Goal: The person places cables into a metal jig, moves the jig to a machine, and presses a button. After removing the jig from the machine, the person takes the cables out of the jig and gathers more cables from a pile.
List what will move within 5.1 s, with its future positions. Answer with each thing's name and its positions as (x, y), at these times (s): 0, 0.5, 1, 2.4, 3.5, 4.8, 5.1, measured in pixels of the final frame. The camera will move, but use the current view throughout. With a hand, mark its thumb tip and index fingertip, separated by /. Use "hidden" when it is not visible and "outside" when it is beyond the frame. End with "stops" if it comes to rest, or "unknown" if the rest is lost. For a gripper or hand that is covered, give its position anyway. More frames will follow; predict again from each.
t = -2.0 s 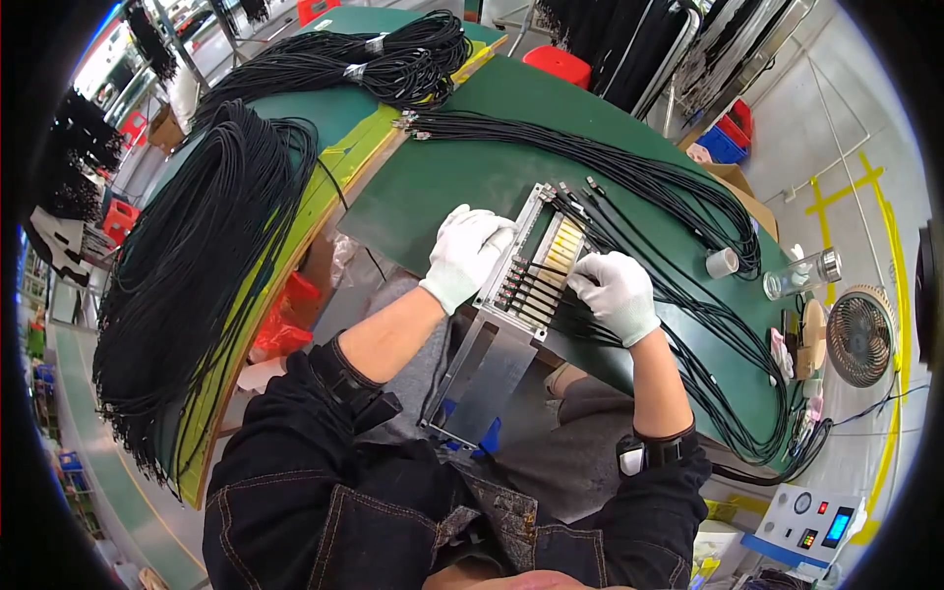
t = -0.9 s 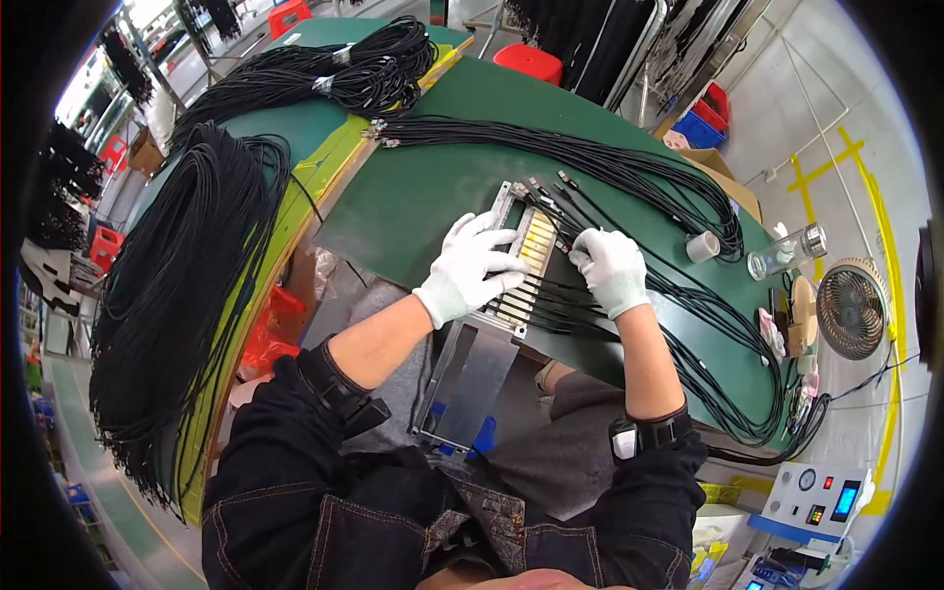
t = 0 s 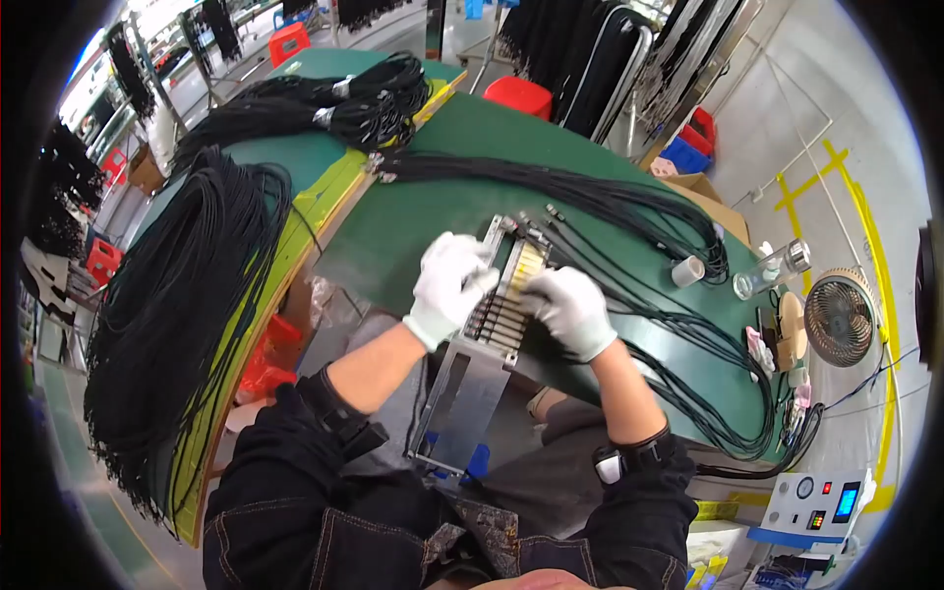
black cable with metal plug: hidden hidden (555, 264) (515, 290) (534, 285) hidden hidden
black cable with metal plug: hidden hidden hidden hidden hidden (566, 259) (530, 276)
left hand: (493, 281)/(484, 273) (472, 263)/(470, 261) (506, 307)/(509, 291) (500, 283)/(487, 278) (479, 261)/(474, 253) (517, 299)/(521, 286) (514, 283)/(511, 273)
right hand: (525, 302)/(528, 292) (544, 296)/(548, 295) (552, 278)/(557, 278) (509, 298)/(516, 288) (538, 287)/(542, 283) (556, 273)/(562, 268) (523, 292)/(530, 279)

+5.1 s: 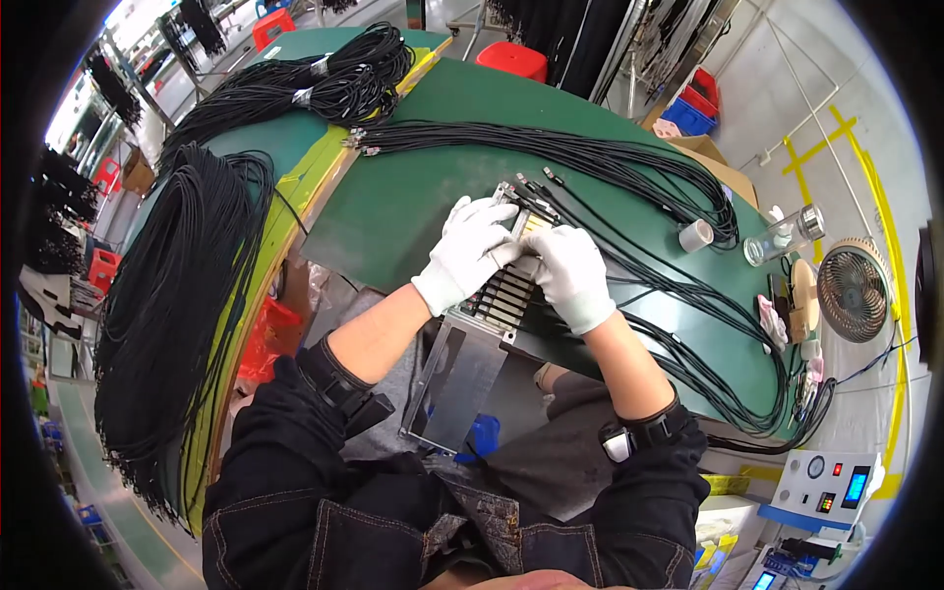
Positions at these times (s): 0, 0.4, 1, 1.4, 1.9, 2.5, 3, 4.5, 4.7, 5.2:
black cable with metal plug: (528, 245) (538, 251) (561, 242) (554, 251) (551, 252) hidden hidden hidden hidden hidden
black cable with metal plug: hidden hidden hidden hidden hidden (573, 223) (527, 242) hidden hidden hidden
black cable with metal plug: hidden hidden hidden hidden hidden hidden hidden (574, 221) (574, 227) (553, 234)
left hand: (512, 252)/(508, 242) (505, 245)/(501, 240) (492, 229)/(486, 225) (485, 221)/(479, 219) (487, 223)/(487, 216) (511, 252)/(509, 237) (505, 236)/(504, 227) (517, 255)/(519, 237) (495, 218)/(490, 210) (498, 222)/(496, 216)
right hand: (521, 262)/(528, 248) (531, 264)/(541, 249) (549, 248)/(557, 241) (552, 253)/(560, 251) (548, 253)/(555, 254) (570, 233)/(575, 227) (520, 257)/(528, 245) (573, 232)/(578, 224) (572, 233)/(579, 224) (547, 245)/(551, 236)

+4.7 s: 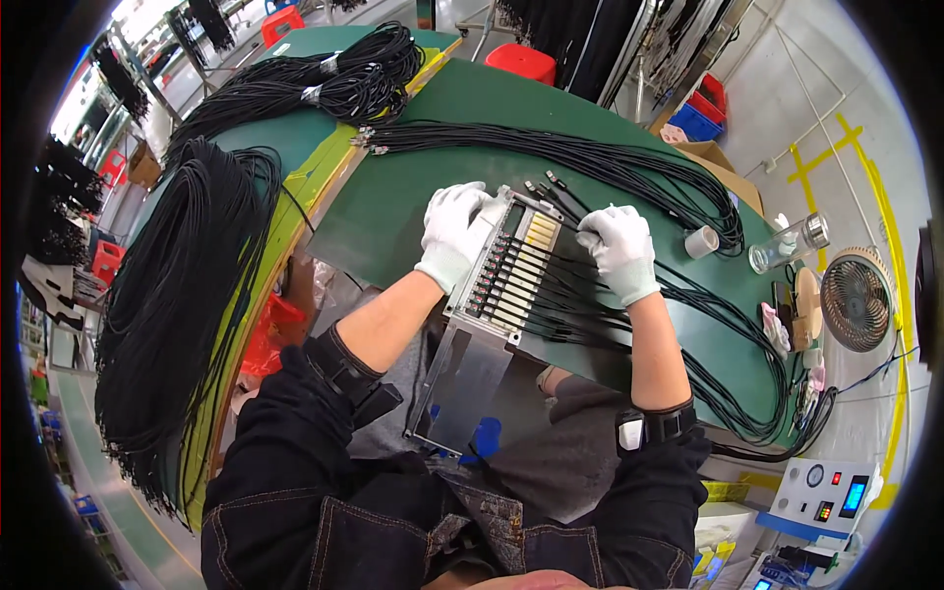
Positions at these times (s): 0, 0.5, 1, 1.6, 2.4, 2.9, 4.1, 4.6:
black cable with metal plug: (581, 232) (560, 238) (563, 241) (559, 242) hidden hidden hidden hidden
black cable with metal plug: hidden hidden hidden hidden (560, 232) (534, 226) (562, 228) hidden
left hand: (503, 220)/(497, 212) (505, 225)/(503, 219) (493, 216)/(489, 210) (526, 251)/(530, 235) (510, 223)/(507, 214) (523, 234)/(515, 230) (501, 215)/(501, 206) (527, 244)/(531, 229)
right hand: (579, 238)/(586, 229) (554, 248)/(558, 240) (568, 245)/(569, 242) (562, 243)/(566, 242) (553, 243)/(561, 232) (530, 247)/(539, 233) (561, 231)/(563, 226) (585, 227)/(587, 219)

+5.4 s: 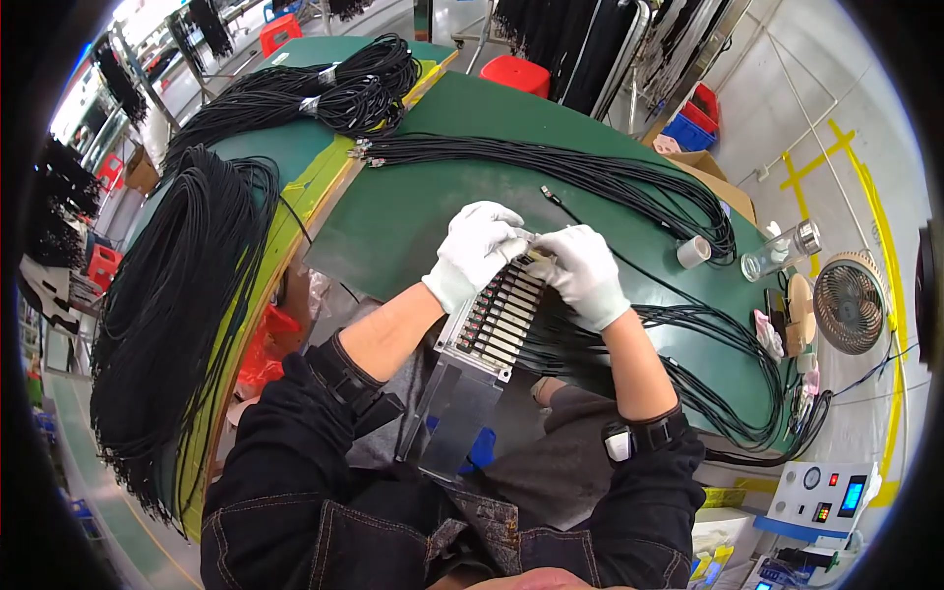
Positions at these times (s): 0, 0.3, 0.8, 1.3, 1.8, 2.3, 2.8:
black cable with metal plug: (535, 248) (554, 259) (559, 259) (550, 264) hidden hidden hidden
black cable with metal plug: (664, 286) (664, 286) (664, 286) (664, 286) (597, 241) (533, 251) (560, 247)
left hand: (520, 244)/(511, 240) (512, 236)/(503, 237) (497, 227)/(491, 223) (528, 267)/(531, 251) (528, 274)/(528, 257) (518, 250)/(512, 245) (495, 224)/(488, 221)
right hand: (534, 266)/(540, 256) (548, 266)/(554, 256) (560, 264)/(565, 257) (554, 264)/(560, 261) (594, 244)/(593, 235) (533, 262)/(538, 252) (557, 251)/(561, 248)

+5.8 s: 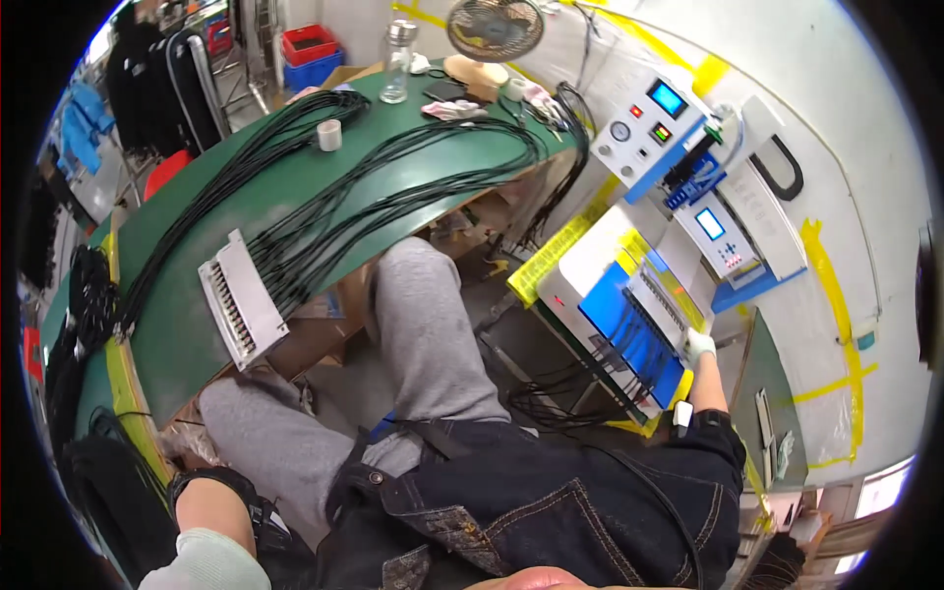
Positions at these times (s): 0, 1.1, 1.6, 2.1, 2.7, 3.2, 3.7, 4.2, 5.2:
metal jig with hinged lid: (243, 301) (243, 301) (237, 285) (233, 277) (578, 70) (714, 275) (654, 307) (654, 306) (666, 283)
metal jig with hinged lid: (658, 308) (306, 281) (284, 313) (289, 307) (281, 267) (266, 251) (258, 255) stops
bunch of black cables: (568, 395) (421, 316) (356, 345) (359, 347) (393, 331) (404, 327) (409, 331) stops
right hand: (685, 332)/(682, 341) (299, 208)/(320, 205) (217, 268)/(226, 242) (201, 260)/(222, 239) (670, 81)/(672, 40) (740, 288)/(722, 289) (679, 323)/(694, 323) (680, 321)/(685, 340) (660, 408)/(670, 384)

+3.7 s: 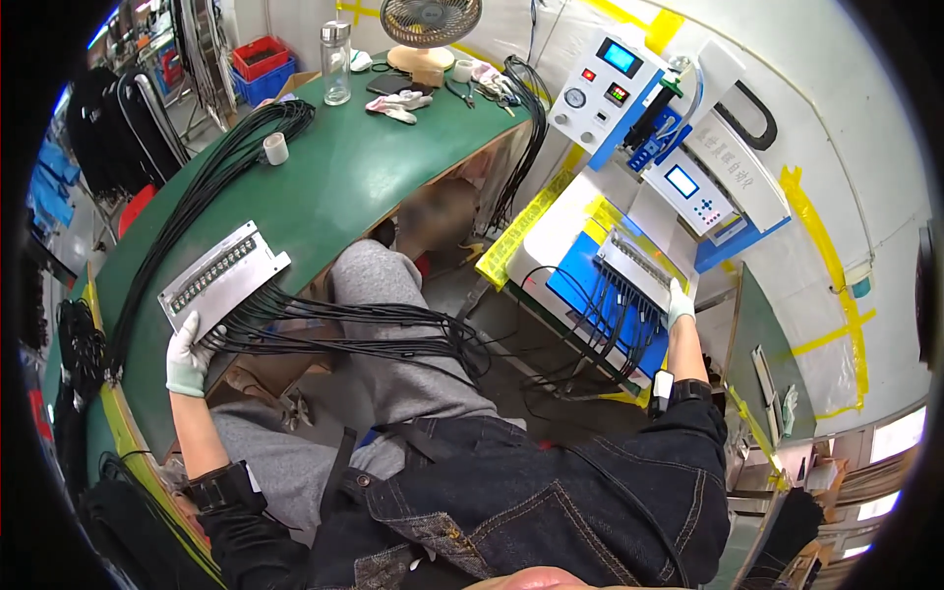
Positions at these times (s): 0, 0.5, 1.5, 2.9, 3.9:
metal jig with hinged lid: (636, 268) (631, 270) (639, 244) stops
metal jig with hinged lid: (224, 280) (224, 280) (223, 283) (234, 295) (234, 309)
bunch of black cables: (376, 330) (372, 331) (377, 332) (352, 327) (333, 344)
left hand: (191, 314)/(198, 300) (191, 314)/(199, 301) (190, 317)/(196, 301) (195, 338)/(165, 315) (223, 374)/(185, 328)
right hand: (668, 281)/(684, 279) (666, 280)/(676, 299) (658, 373)/(665, 346) (192, 252)/(195, 250) (265, 327)/(275, 346)

